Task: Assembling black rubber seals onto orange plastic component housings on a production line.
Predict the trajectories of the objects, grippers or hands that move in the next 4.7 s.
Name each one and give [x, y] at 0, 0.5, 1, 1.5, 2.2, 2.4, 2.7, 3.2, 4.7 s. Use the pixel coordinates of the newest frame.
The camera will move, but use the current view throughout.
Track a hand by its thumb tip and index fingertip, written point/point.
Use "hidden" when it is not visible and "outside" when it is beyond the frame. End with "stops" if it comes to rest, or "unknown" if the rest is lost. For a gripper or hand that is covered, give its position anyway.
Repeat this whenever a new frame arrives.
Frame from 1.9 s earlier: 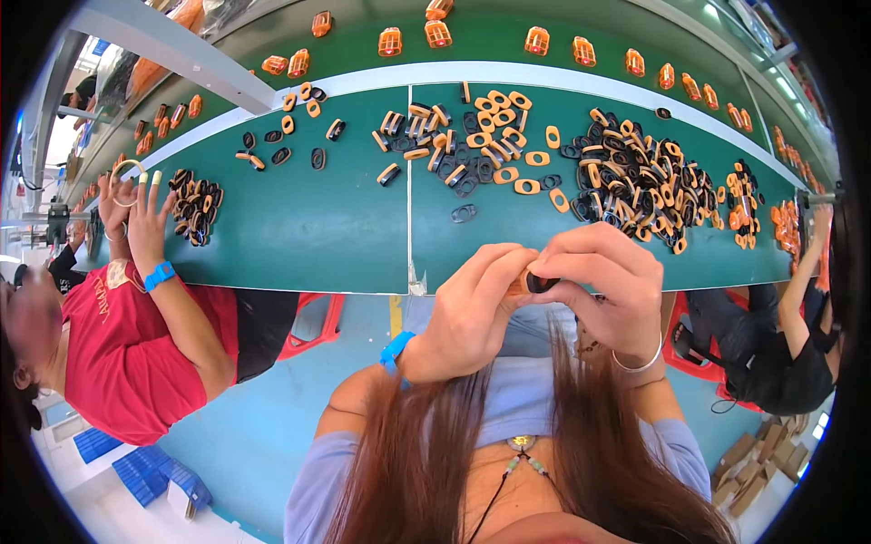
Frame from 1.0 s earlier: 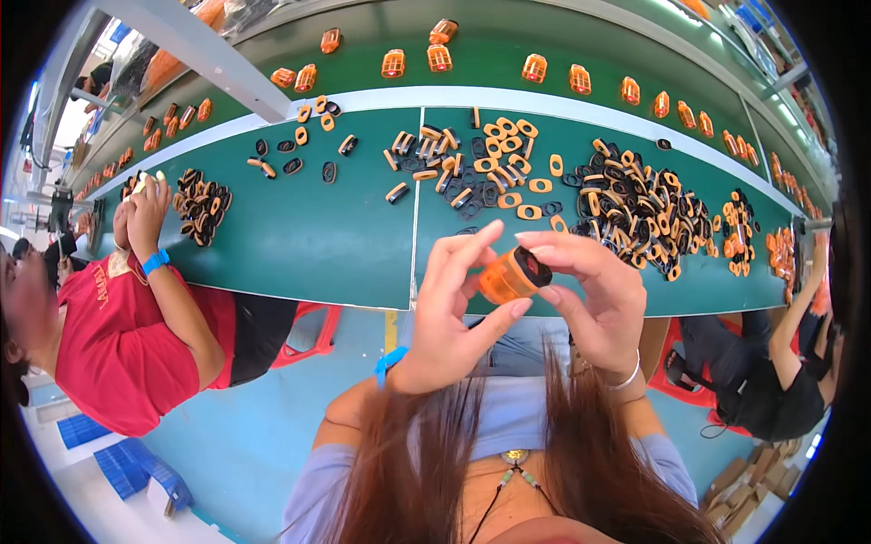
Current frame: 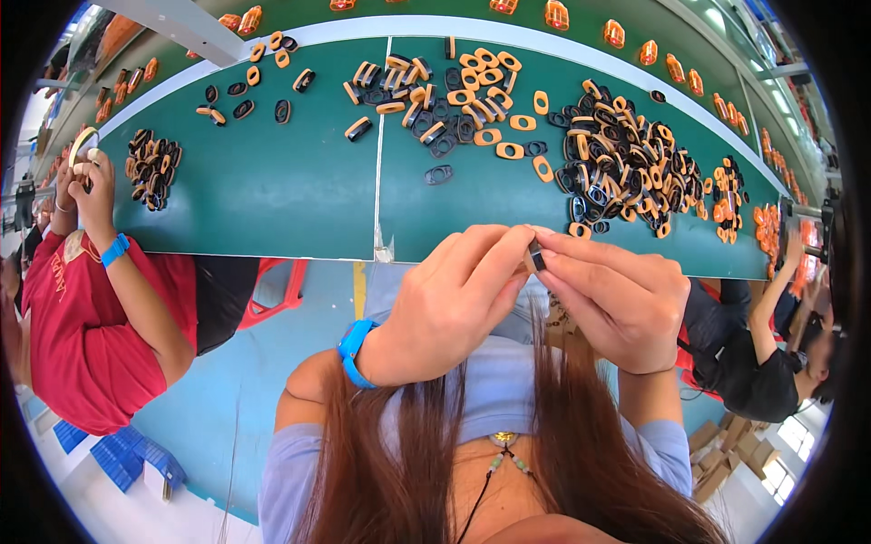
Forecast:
orange plastic housing: [524, 261] [516, 259] [507, 257] [499, 259] outside outside outside stops
orange plastic housing: [557, 15] [557, 15] [557, 15] [557, 15] [557, 15] [557, 15] [557, 15] [557, 15] [404, 150]
black and orange oval seal: [536, 256] [530, 268] [544, 240] [476, 79] outside outside hidden hidden hidden
roll of yellowish tape: [83, 150] [83, 150] [83, 150] [83, 150] [83, 150] [83, 150] [83, 150] [292, 209] [284, 165]
left hand: [508, 276]/[528, 229] [498, 287]/[521, 243] [531, 255]/[541, 210] [519, 265]/[533, 217] outside outside outside [330, 232]/[300, 182] [369, 165]/[385, 129]
right hand: [553, 275]/[553, 262] [546, 286]/[542, 275] [533, 279]/[504, 194] [519, 245]/[491, 220] [546, 130]/[565, 73] [533, 142]/[540, 88] [549, 143]/[549, 99] [590, 133]/[591, 96] [540, 156]/[537, 138]

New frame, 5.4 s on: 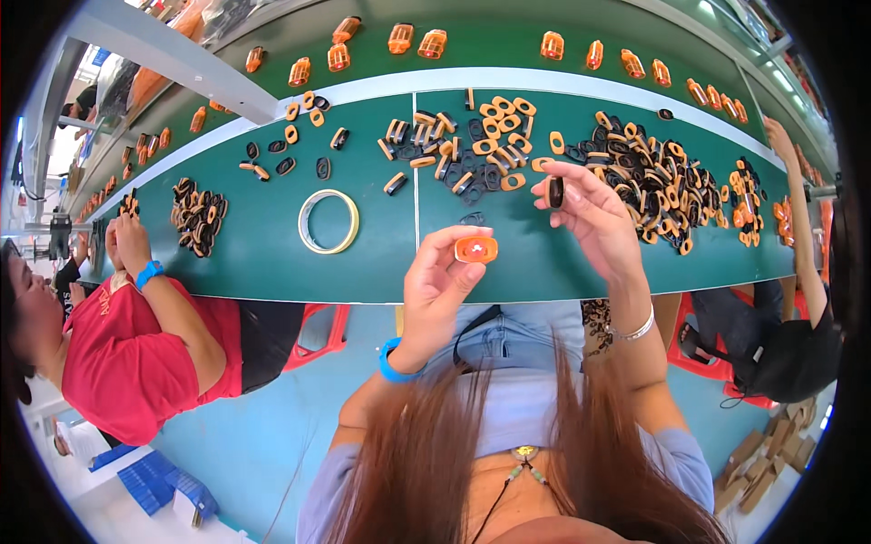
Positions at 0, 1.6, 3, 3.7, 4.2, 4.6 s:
orange plastic housing: [475, 249] [522, 281] [527, 292] [515, 274] hidden hidden
black and orange oval seal: [555, 192] [549, 286] [538, 264] [521, 244] hidden hidden
left hand: [481, 264]/[474, 230] [525, 294]/[530, 257] [514, 261]/[547, 241] [492, 229]/[542, 252] [460, 66]/[447, 68] [433, 26]/[404, 23]
right hand: [567, 193]/[546, 167] [551, 295]/[553, 273] [567, 272]/[547, 250] [547, 268]/[529, 230] [584, 203]/[561, 183] [679, 172]/[671, 138]

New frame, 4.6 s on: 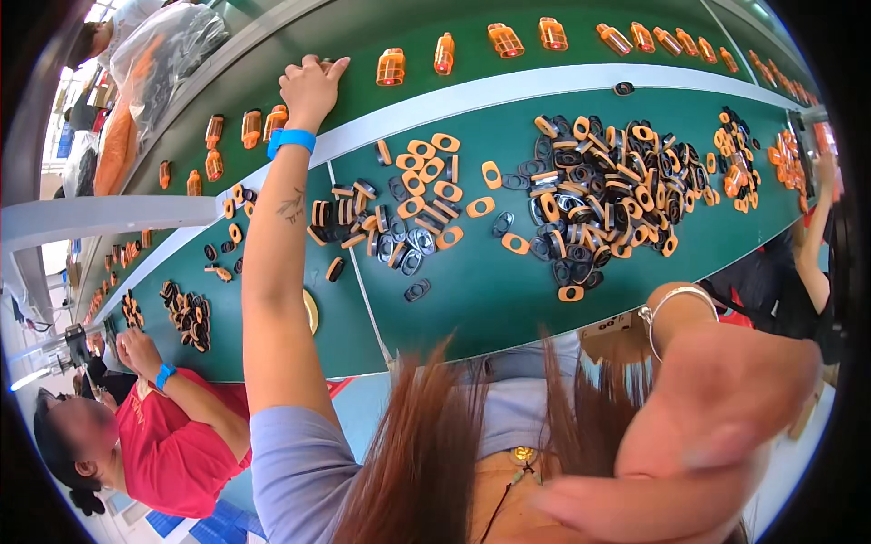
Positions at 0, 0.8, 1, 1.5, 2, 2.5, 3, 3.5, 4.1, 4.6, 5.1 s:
orange oval ring: hidden hidden [451, 211] [388, 300] [471, 220] [519, 230] [519, 230] [519, 230] [519, 230] hidden hidden
handful of orange and black oval parts: hidden [478, 172] [474, 167] [507, 211] [534, 220] [736, 183] [713, 136] hidden hidden hidden hidden
heap of black and orange oval seals: [606, 193] [606, 193] [606, 193] [606, 193] [606, 193] [606, 193] [606, 193] [607, 194] [607, 205] [587, 191] [587, 191]
left hand: [339, 63]/[312, 66] [447, 244]/[442, 233] [440, 240]/[433, 238] [378, 312]/[380, 289] [471, 251]/[452, 229] [535, 289]/[551, 277] [481, 295]/[494, 285] [454, 308]/[462, 298] [456, 304]/[466, 294] [580, 365]/[597, 354] [619, 318]/[631, 303]
right hand: [607, 276]/[587, 244] [486, 174]/[482, 164] [475, 171]/[460, 154] [508, 210]/[490, 196] [575, 182]/[512, 179] [730, 170]/[726, 159] [714, 136]/[716, 123] [685, 136]/[681, 129] [634, 148]/[628, 129] [696, 159]/[702, 149] [715, 189]/[735, 179]

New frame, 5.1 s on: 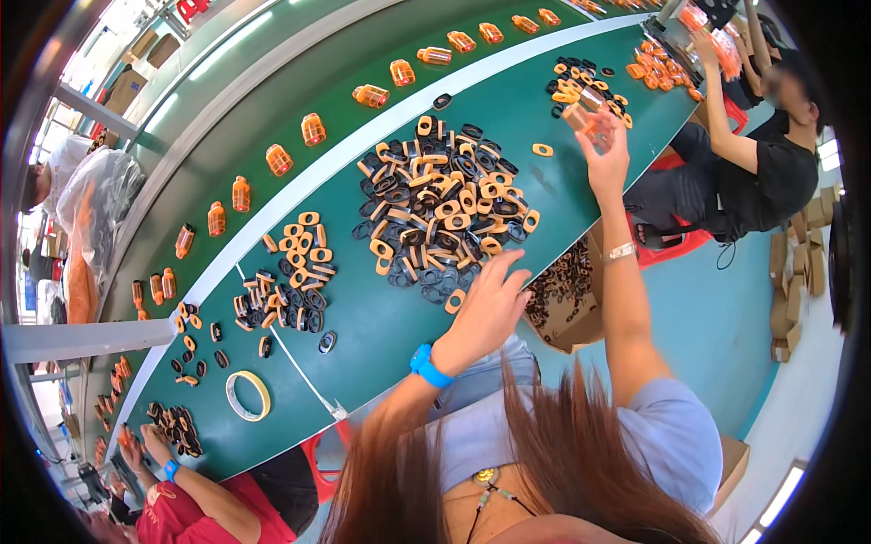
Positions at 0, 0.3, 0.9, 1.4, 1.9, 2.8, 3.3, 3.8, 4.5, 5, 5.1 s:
orange plastic housing: [582, 121] [512, 208] [397, 322] [366, 344] [361, 332] [578, 133] [585, 117] stops
orange plastic housing: [278, 159] [278, 159] [278, 159] [278, 159] [278, 159] [278, 159] [278, 159] [278, 159] [214, 233] [288, 383] [305, 387]
black and orange oval seal: hidden hidden hidden hidden hidden hidden hidden [339, 261] [363, 293] [350, 344] [352, 349]
left hand: [528, 296]/[532, 277] [480, 258]/[482, 234] [408, 337]/[390, 302] [375, 356]/[353, 323] [384, 361]/[349, 330] [338, 351]/[326, 328] [307, 360]/[290, 345] [271, 301]/[258, 290] [237, 222]/[230, 195] [286, 377]/[304, 326] [295, 385]/[317, 328]
right hand: [579, 134]/[596, 113] [528, 222]/[520, 180] [428, 326]/[394, 282] [399, 339]/[370, 297] [398, 333]/[371, 285] [575, 137]/[585, 123] [502, 205]/[488, 196] [347, 259]/[328, 246] [366, 290]/[349, 265] [363, 355]/[338, 318] [363, 363]/[339, 332]

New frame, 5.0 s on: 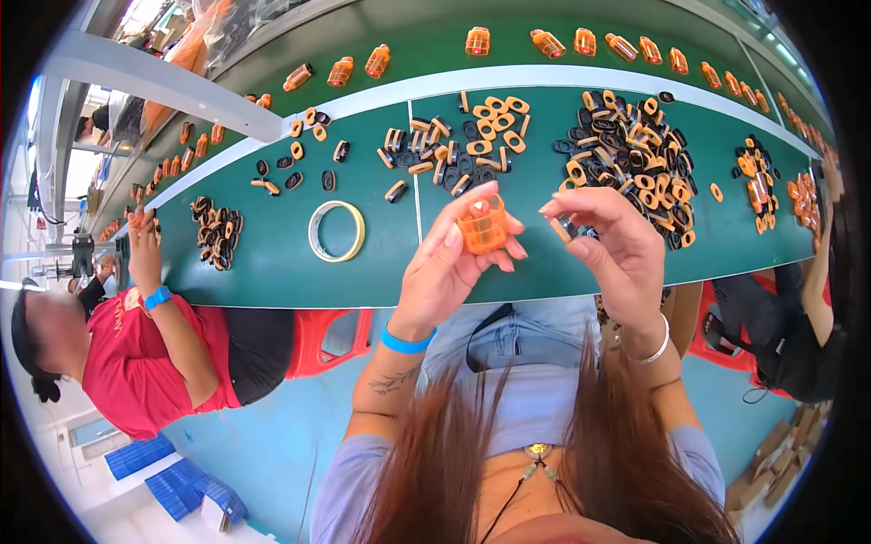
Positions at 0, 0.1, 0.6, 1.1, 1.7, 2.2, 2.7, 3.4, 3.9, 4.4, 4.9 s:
orange plastic housing: [482, 226] [494, 241] [515, 268] [525, 274] [533, 293] [537, 303] [547, 280] [540, 261] [539, 311] [542, 354] [548, 364]
black and orange oval seal: [561, 228] [563, 234] [538, 271] [546, 278] [546, 304] [549, 312] [562, 282] [549, 257] [561, 307] [559, 300] [557, 293]
left hand: [450, 224]/[490, 188] [460, 236]/[502, 197] [532, 283]/[539, 246] [535, 284]/[546, 246] [530, 289]/[544, 258] [534, 303]/[546, 267] [540, 289]/[551, 253] [534, 273]/[538, 241] [548, 330]/[558, 297] [556, 372]/[559, 344] [559, 379]/[555, 354]
right hand: [570, 246]/[561, 197] [565, 253]/[558, 210] [545, 282]/[540, 257] [549, 291]/[548, 263] [555, 306]/[554, 292] [560, 312]/[556, 297] [569, 301]/[562, 269] [562, 279]/[552, 250] [579, 249]/[557, 232] [529, 276]/[499, 293] [532, 285]/[500, 299]

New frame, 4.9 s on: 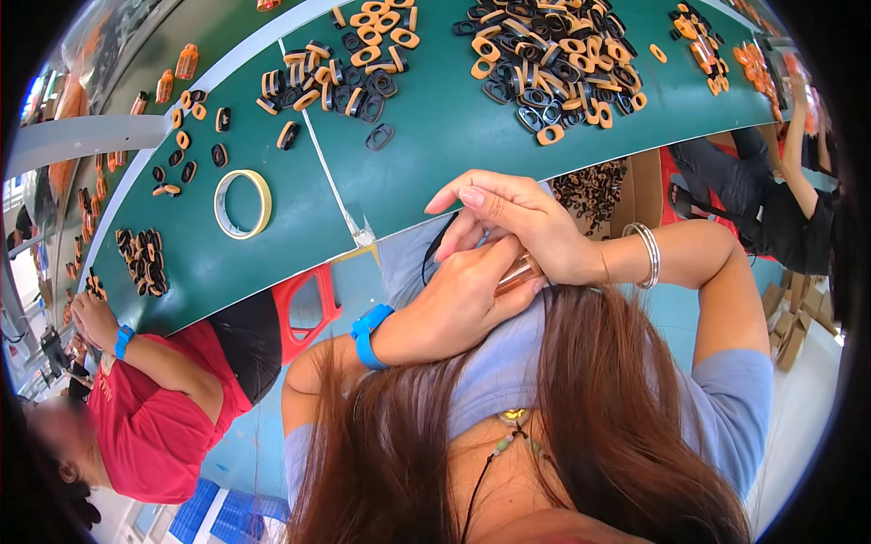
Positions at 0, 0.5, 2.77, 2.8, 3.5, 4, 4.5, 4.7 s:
orange plastic housing: [516, 275] [479, 208] [423, 172] [422, 172] [424, 170] [413, 162] [349, 70] [295, 2]
black and orange oval seal: [500, 187] [494, 179] [415, 139] [414, 139] [408, 132] [403, 127] [355, 37] hidden
left hand: [535, 288]/[522, 260] [480, 202]/[518, 196] [315, 152]/[471, 155] [315, 153]/[470, 155] [317, 142]/[474, 140] [291, 147]/[446, 139] [380, 63]/[330, 35] outside
right hand: [466, 185]/[435, 214] [446, 92]/[400, 143] [418, 194]/[358, 132] [418, 192]/[359, 134] [421, 168]/[369, 126] [408, 155]/[361, 125] [490, 23]/outside [507, 46]/[471, 15]

